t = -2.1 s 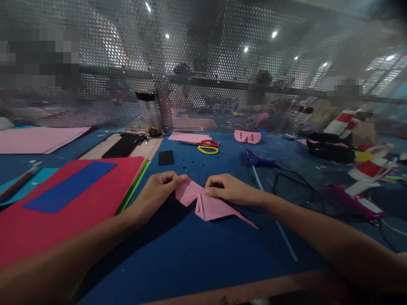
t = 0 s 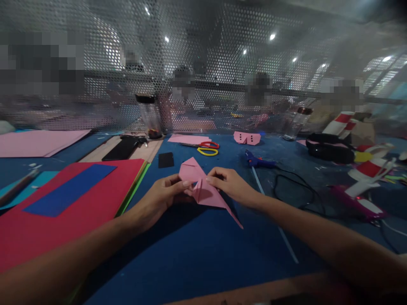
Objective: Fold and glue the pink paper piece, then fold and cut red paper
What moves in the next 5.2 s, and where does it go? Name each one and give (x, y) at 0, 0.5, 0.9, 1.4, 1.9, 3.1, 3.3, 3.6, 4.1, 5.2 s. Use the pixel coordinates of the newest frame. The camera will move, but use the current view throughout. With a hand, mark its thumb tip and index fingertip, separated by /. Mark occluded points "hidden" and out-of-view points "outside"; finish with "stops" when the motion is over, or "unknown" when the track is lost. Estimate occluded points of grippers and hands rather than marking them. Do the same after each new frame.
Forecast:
plain pink folded paper glasses: (199, 183) (195, 186) (194, 184) (186, 177) stops
left hand: (193, 182)/(193, 186) (204, 194)/(205, 194) (207, 204)/(203, 204) (198, 195)/(194, 194) (197, 198)/(193, 194) (198, 196)/(192, 198) (198, 195)/(192, 197) (197, 197)/(194, 196) (198, 200)/(195, 196) (199, 195)/(193, 200)
right hand: (206, 179)/(208, 185) (197, 187)/(204, 190) (197, 186)/(203, 188) (204, 194)/(199, 191) (201, 200)/(198, 198) (198, 202)/(200, 200) (197, 201)/(199, 198) stops

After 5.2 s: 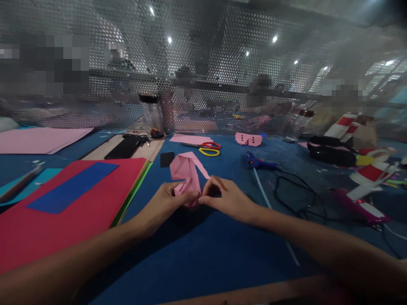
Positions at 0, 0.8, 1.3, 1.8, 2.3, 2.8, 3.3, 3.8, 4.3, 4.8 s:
left hand: (201, 195)/(195, 200) (199, 190)/(193, 199) (201, 193)/(196, 201) (202, 194)/(197, 201) (203, 194)/(197, 201) (201, 193)/(194, 202) (203, 197)/(200, 197) (202, 197)/(198, 199) (202, 196)/(195, 197) (197, 190)/(192, 192)
right hand: (200, 200)/(204, 198) (197, 199)/(202, 204) (202, 202)/(205, 208) (197, 206)/(204, 213) (197, 206)/(206, 213) (198, 209)/(203, 213) (202, 199)/(208, 206) (199, 202)/(205, 208) (201, 197)/(207, 205) (197, 204)/(205, 209)

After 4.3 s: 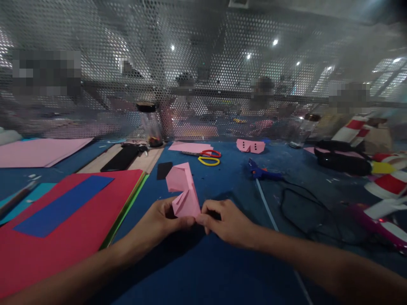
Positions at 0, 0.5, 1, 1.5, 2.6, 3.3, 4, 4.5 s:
plain pink folded paper glasses: (185, 191) (176, 199) (176, 203) (177, 205) (180, 215) (181, 215) (181, 212) (182, 211)
left hand: (199, 219)/(191, 219) (193, 211)/(188, 212) (194, 215)/(190, 211) (192, 209)/(188, 215) (175, 188)/(172, 201) (178, 191)/(176, 201) (184, 197)/(178, 202) (182, 196)/(176, 201)
right hand: (198, 218)/(205, 227) (194, 226)/(202, 231) (194, 231)/(201, 241) (196, 234)/(203, 241) (202, 234)/(207, 242) (200, 231)/(209, 236) (197, 229)/(208, 233) (196, 231)/(206, 232)

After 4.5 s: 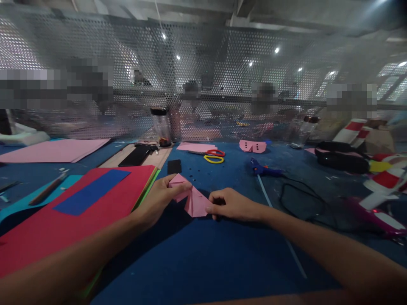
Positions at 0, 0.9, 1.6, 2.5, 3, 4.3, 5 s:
plain pink folded paper glasses: (191, 196) (192, 196) (192, 193) (201, 209) (202, 203) (198, 196) (194, 191)
left hand: (191, 183)/(186, 188) (192, 183)/(188, 186) (190, 182)/(186, 186) (196, 186)/(195, 196) (193, 185)/(196, 197) (184, 176)/(181, 192) (182, 173)/(179, 190)
right hand: (204, 212)/(212, 215) (204, 213)/(213, 216) (202, 202)/(211, 217) (205, 200)/(210, 209) (207, 195)/(211, 204) (206, 192)/(220, 202) (208, 188)/(216, 198)

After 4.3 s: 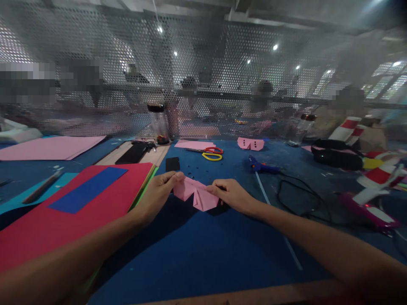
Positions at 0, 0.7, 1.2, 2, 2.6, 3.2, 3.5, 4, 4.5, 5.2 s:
plain pink folded paper glasses: (196, 193) (193, 188) (194, 184) (200, 183) (203, 180) (201, 177) (205, 176) (206, 179) (203, 176) (206, 174)
left hand: (183, 173)/(179, 190) (180, 171)/(178, 188) (180, 169)/(183, 178) (183, 179)/(187, 179) (190, 188)/(196, 189) (187, 183)/(192, 183) (189, 187)/(196, 187) (191, 193)/(198, 192) (196, 202)/(203, 199) (185, 177)/(184, 173)
right hand: (205, 189)/(219, 198) (207, 185)/(215, 195) (209, 184)/(207, 180) (224, 176)/(219, 176) (220, 172)/(216, 169) (207, 193)/(207, 183) (212, 187)/(209, 187) (222, 183)/(204, 174) (223, 180)/(206, 178) (219, 176)/(211, 168)

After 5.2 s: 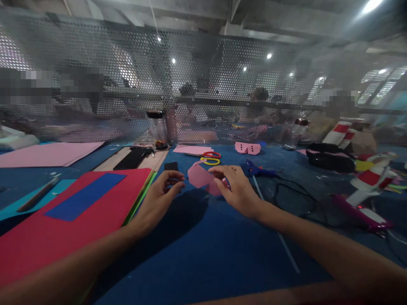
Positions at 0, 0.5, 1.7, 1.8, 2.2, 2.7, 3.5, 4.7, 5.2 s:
plain pink folded paper glasses: (205, 179) (199, 196) (206, 197) stops
left hand: (183, 181)/(183, 177) (191, 191)/(196, 189) (193, 193)/(194, 197) (192, 192)/(194, 197) (192, 192)/(193, 196) (192, 192)/(194, 195) (192, 192)/(194, 196) stops
right hand: (217, 180)/(209, 173) (212, 191)/(201, 190) (215, 184)/(214, 185) (213, 189)/(214, 192) (211, 191)/(216, 194) (213, 189)/(218, 195) (214, 190)/(217, 195) (214, 189)/(216, 195) (216, 184)/(218, 193)

